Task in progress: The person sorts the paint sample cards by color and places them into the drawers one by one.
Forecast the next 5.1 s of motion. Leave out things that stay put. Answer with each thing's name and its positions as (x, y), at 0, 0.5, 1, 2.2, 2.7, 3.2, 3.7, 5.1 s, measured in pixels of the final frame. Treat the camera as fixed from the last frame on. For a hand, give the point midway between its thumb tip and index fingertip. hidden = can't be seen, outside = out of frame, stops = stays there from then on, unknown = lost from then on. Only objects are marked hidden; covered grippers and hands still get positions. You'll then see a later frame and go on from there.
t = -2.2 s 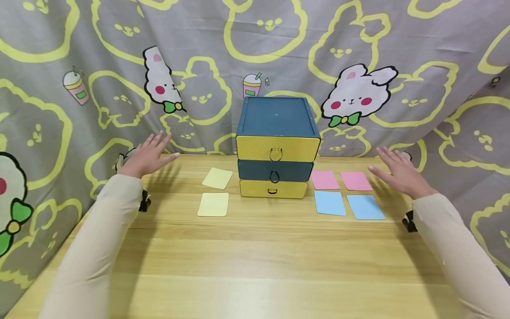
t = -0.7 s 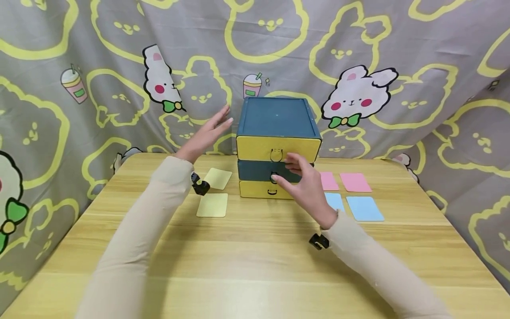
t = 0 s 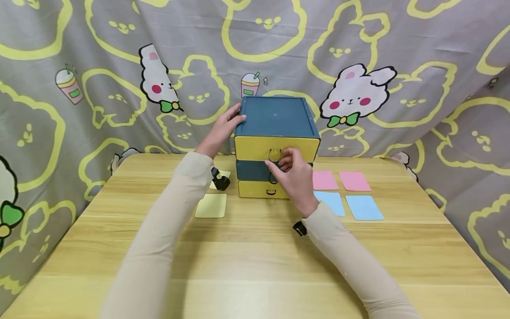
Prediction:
yellow plastic drawer: (277, 149) (277, 149) (277, 149) (278, 172) stops
right hand: (275, 159) (276, 157) (279, 156) (285, 202) (283, 208) (314, 225) (358, 212) (379, 205)

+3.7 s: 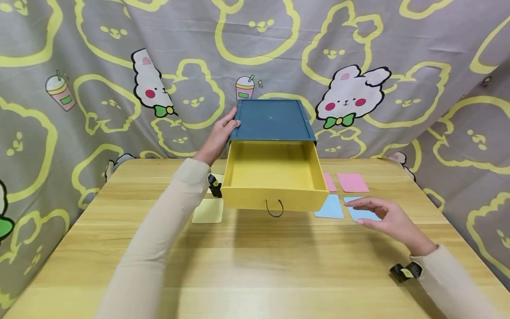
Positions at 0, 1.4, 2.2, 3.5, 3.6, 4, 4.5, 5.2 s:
light blue paint sample card: (362, 210) (362, 210) (362, 207) (352, 155) (341, 155) (299, 158) (292, 179) (292, 179)
right hand: (356, 214) (378, 206) (376, 207) (369, 157) (358, 156) (319, 156) (315, 160) (340, 192)

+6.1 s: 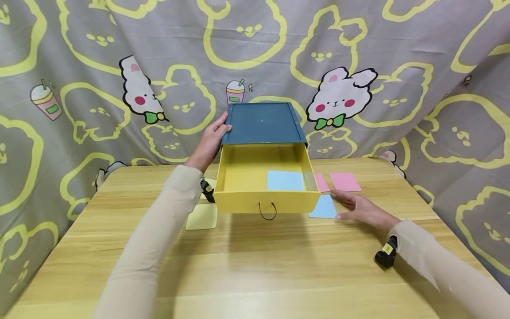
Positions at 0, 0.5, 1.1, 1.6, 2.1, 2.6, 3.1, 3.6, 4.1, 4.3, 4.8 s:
light blue paint sample card: (324, 206) (323, 207) (326, 201) (330, 188) (338, 156) (317, 144) (278, 163) (283, 180) stops
right hand: (335, 205) (332, 206) (336, 201) (342, 187) (356, 156) (337, 143) (295, 159) (299, 158) (289, 202) (287, 216) (273, 218)

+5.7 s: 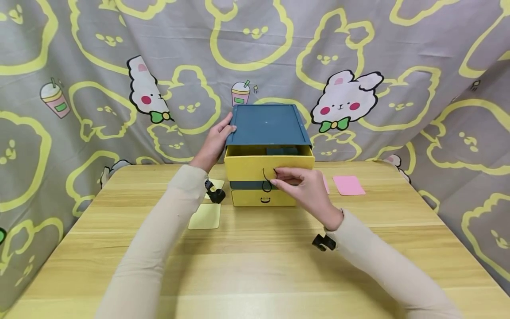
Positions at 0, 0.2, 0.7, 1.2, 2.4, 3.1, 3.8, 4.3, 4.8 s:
dark blue plastic drawer: (266, 185) (266, 185) (266, 185) (266, 185) (268, 189) (268, 205) stops
right hand: (273, 178) (272, 171) (273, 167) (268, 189) (271, 203) (274, 236) (284, 245) (339, 222) (351, 194)

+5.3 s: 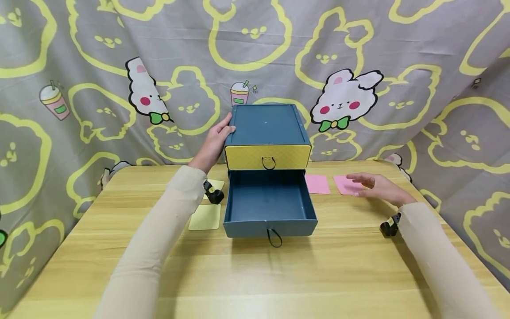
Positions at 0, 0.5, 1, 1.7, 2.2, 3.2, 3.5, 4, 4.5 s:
pink paint sample card: (348, 185) (348, 185) (348, 185) (348, 184) (348, 183) (336, 173) (330, 181) (298, 188) (279, 197)
right hand: (353, 186) (357, 183) (358, 182) (357, 184) (358, 183) (349, 172) (343, 179) (307, 186) (289, 192)

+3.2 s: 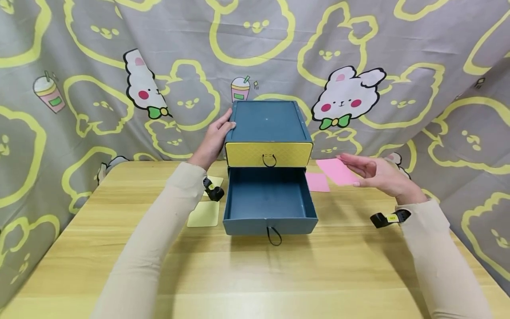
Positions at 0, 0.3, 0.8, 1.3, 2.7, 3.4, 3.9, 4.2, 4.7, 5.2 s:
pink paint sample card: (338, 172) (333, 180) (299, 187) (279, 195) (281, 205) stops
pink paint sample card: (317, 183) (317, 183) (317, 183) (317, 183) (317, 183) (318, 182) (317, 182) (319, 177) (328, 170) (338, 171)
right hand: (350, 170) (344, 177) (308, 184) (289, 190) (324, 177) (323, 182) (323, 182) (327, 178) (339, 170) (352, 170)

